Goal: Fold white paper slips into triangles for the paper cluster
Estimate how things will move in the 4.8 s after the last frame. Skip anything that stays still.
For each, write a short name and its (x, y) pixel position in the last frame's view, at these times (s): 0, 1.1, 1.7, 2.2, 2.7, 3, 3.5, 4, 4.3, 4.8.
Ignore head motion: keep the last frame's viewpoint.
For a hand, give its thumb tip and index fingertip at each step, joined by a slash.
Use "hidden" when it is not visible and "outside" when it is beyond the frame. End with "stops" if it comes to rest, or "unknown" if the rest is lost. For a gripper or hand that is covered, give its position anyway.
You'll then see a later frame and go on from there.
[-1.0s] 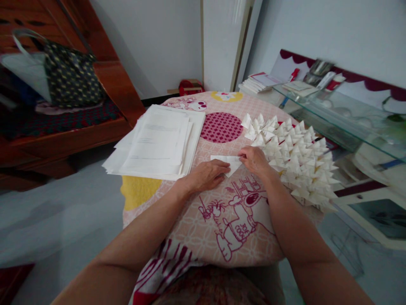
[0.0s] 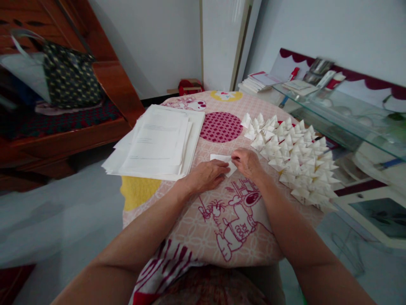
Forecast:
white folded paper slip: (230, 164) (227, 167) (227, 166) (228, 167) (230, 165) (229, 165) (227, 165) (228, 169) (227, 168) (226, 172)
left hand: (222, 177)/(230, 173) (220, 164)/(226, 164) (220, 169)/(225, 169) (220, 168)/(225, 167) (219, 168)/(223, 168) (219, 168)/(223, 168) (214, 161)/(214, 158) (216, 166)/(216, 165) (217, 163)/(212, 167) (220, 167)/(217, 169)
right hand: (234, 159)/(232, 163) (231, 166)/(230, 171) (232, 166)/(229, 171) (231, 161)/(230, 161) (247, 161)/(243, 161) (236, 160)/(235, 160) (239, 164)/(240, 156) (239, 165)/(242, 165) (237, 165)/(245, 168) (228, 168)/(232, 171)

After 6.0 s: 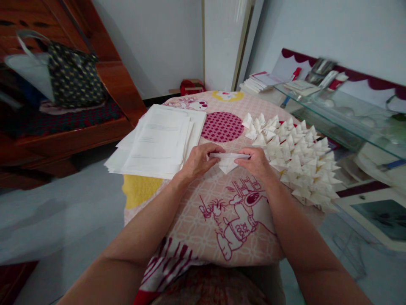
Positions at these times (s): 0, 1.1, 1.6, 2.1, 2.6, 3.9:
left hand: (217, 158)/(223, 153) (217, 168)/(216, 171) (215, 168)/(212, 170) (215, 169)/(212, 169) (214, 168)/(212, 169) (217, 172)/(231, 175)
right hand: (235, 161)/(238, 162) (235, 171)/(238, 176) (235, 169)/(237, 173) (235, 169)/(236, 172) (234, 169)/(236, 172) (239, 165)/(236, 165)

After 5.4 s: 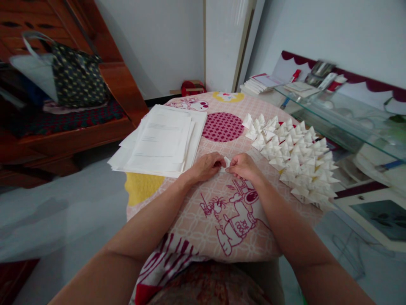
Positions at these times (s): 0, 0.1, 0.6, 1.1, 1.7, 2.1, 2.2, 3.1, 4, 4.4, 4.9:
white folded paper slip: (226, 163) (227, 163) (225, 165) (222, 163) (226, 162) (229, 172) (229, 171) (230, 171) (226, 155) (223, 159) (228, 174)
left hand: (217, 167)/(224, 168) (220, 168)/(224, 168) (215, 169)/(222, 164) (208, 167)/(219, 161) (224, 163)/(222, 160) (229, 169)/(225, 172) (229, 168)/(225, 172) (229, 168)/(226, 172) (219, 163)/(223, 162) (219, 164)/(218, 166) (228, 173)/(223, 177)
right hand: (227, 171)/(231, 171) (227, 171)/(230, 171) (228, 171)/(230, 170) (228, 169)/(230, 164) (228, 172)/(237, 176) (234, 164)/(240, 172) (234, 164)/(240, 171) (233, 165)/(237, 172) (231, 164)/(228, 164) (227, 169)/(228, 172) (233, 168)/(228, 163)

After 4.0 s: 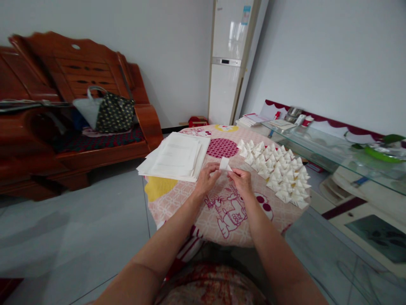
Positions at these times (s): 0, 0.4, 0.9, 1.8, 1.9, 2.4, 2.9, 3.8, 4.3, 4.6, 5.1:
white folded paper slip: (225, 165) (223, 168) (226, 178) (225, 180) (226, 178) (226, 181) (228, 180) (227, 180) (227, 184) (233, 177) (230, 175)
left hand: (219, 171)/(222, 171) (219, 172)/(219, 174) (226, 177)/(223, 182) (225, 175)/(221, 179) (228, 179)/(224, 176) (228, 177)/(224, 175) (226, 176)/(224, 176) (227, 173)/(223, 178) (228, 174)/(223, 179) (226, 177)/(224, 181) (219, 174)/(218, 174)
right hand: (228, 172)/(226, 173) (225, 176)/(226, 179) (229, 173)/(226, 171) (230, 176)/(230, 178) (230, 175)/(229, 178) (229, 174)/(230, 179) (229, 176)/(229, 178) (230, 170)/(231, 179) (228, 174)/(231, 181) (239, 169)/(242, 174) (239, 168)/(240, 173)

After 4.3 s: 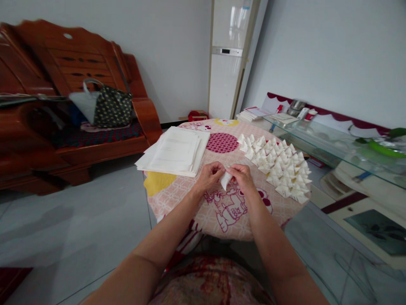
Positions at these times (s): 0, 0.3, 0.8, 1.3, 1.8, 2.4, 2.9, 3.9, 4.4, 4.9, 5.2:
white folded paper slip: (226, 179) (232, 172) (229, 170) (224, 173) (226, 172) (226, 173) (227, 175) (228, 175) (229, 174) (227, 178) (226, 178)
left hand: (227, 169)/(222, 174) (225, 172)/(223, 176) (218, 169)/(217, 169) (223, 168)/(221, 169) (228, 173)/(225, 168) stops
right hand: (227, 169)/(230, 176) (238, 164)/(242, 169) (239, 163)/(240, 167) (230, 168)/(226, 161) (231, 169)/(229, 167) (231, 168)/(230, 169) (227, 169)/(229, 171) (230, 171)/(229, 173) (234, 165)/(234, 174) (229, 170)/(230, 176) (226, 180)/(228, 182)

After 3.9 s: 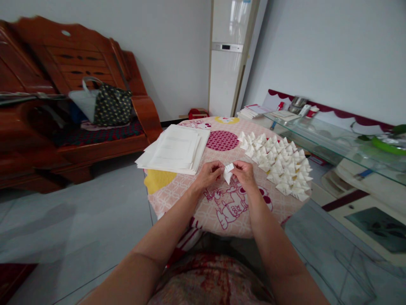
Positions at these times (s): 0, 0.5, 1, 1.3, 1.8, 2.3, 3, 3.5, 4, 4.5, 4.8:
white folded paper slip: (228, 173) (229, 172) (227, 176) (226, 176) (226, 181) (226, 180) (226, 185) stops
left hand: (225, 169)/(223, 173) (225, 169)/(222, 173) (227, 168)/(222, 174) (226, 170)/(222, 175) (226, 175)/(219, 180) (224, 174)/(218, 179) (222, 178)/(219, 179) (222, 181)/(220, 182) (223, 182)/(220, 186) (222, 181)/(218, 183) (222, 180)/(224, 179)
right hand: (230, 169)/(229, 171) (234, 163)/(234, 172) (228, 167)/(230, 173) (226, 177)/(228, 180) (224, 178)/(231, 182) (228, 177)/(229, 178) (231, 181)/(230, 180) stops

